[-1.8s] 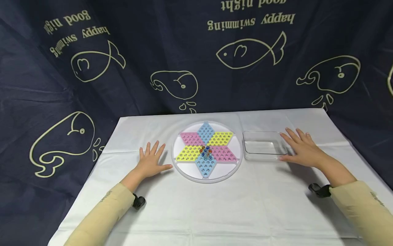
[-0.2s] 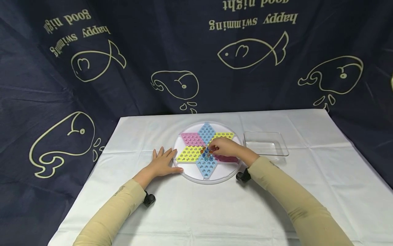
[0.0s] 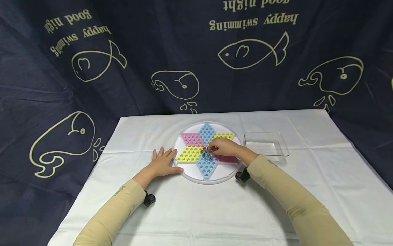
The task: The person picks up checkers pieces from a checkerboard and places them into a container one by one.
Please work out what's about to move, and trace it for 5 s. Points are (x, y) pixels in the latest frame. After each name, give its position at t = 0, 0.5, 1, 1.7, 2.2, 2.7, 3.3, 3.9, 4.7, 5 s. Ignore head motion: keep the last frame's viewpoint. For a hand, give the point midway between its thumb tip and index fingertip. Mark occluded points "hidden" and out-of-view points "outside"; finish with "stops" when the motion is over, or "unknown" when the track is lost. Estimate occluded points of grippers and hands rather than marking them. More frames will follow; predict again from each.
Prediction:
orange-red glass marble: (211, 152) (211, 152) (211, 152) (213, 147) (221, 138) (232, 130) (245, 126) (257, 124) (268, 128) (271, 130)
right hand: (214, 153) (215, 154) (215, 154) (218, 148) (224, 139) (235, 131) (248, 126) (259, 125) (271, 129) (274, 131)

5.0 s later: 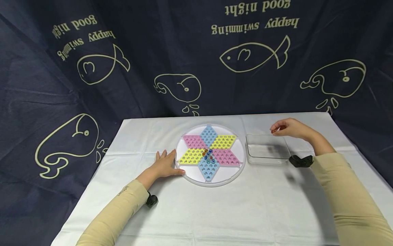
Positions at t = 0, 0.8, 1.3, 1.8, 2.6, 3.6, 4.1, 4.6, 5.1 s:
orange-red glass marble: (273, 132) (252, 159) stops
right hand: (275, 133) (270, 133) (252, 133) (236, 136) (217, 142) (213, 150) stops

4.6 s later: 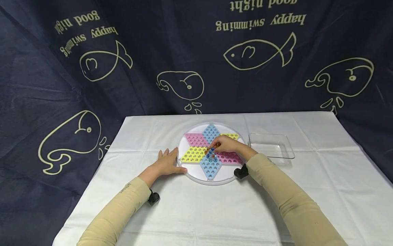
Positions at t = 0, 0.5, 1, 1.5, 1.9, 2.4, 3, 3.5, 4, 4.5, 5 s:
blue glass marble: (212, 149) (213, 148) (216, 145) (225, 137) (238, 132) (253, 129) (266, 132) (272, 136) (265, 156) (265, 156) hidden
right hand: (216, 151) (217, 150) (221, 145) (228, 138) (241, 133) (257, 130) (270, 133) (276, 137) (276, 136) (256, 135) (230, 138)

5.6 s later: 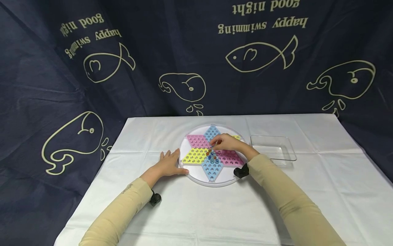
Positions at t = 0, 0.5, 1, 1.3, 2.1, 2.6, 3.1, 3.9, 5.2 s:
red glass marble: (209, 150) (209, 150) (209, 150) (210, 151) (213, 150) (216, 148) (223, 139) (236, 134) (261, 133)
right hand: (215, 147) (214, 150) (214, 152) (215, 152) (217, 151) (221, 147) (227, 141) (240, 136) (264, 134)

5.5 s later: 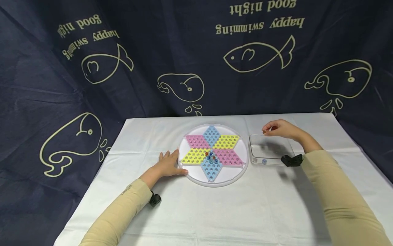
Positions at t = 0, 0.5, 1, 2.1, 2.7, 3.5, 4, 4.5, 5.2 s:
red glass marble: (264, 133) (269, 134) (276, 160) stops
blue glass marble: (216, 161) (216, 161) (216, 161) (216, 161) (216, 161) (216, 160) (216, 160) (217, 157) (222, 150)
right hand: (267, 133) (273, 135) (274, 134) (235, 145) (222, 155) (220, 163) (220, 164) (222, 160) (225, 152)

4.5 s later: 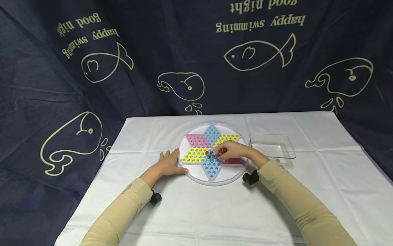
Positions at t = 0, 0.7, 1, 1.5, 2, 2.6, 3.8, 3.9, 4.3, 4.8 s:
blue glass marble: (217, 156) (223, 149) (227, 145) (235, 140) (246, 136) (258, 133) (275, 130) (276, 130) (261, 152) (261, 152)
right hand: (222, 159) (226, 151) (230, 148) (237, 142) (248, 139) (260, 135) (276, 132) (276, 132) (278, 132) (268, 132)

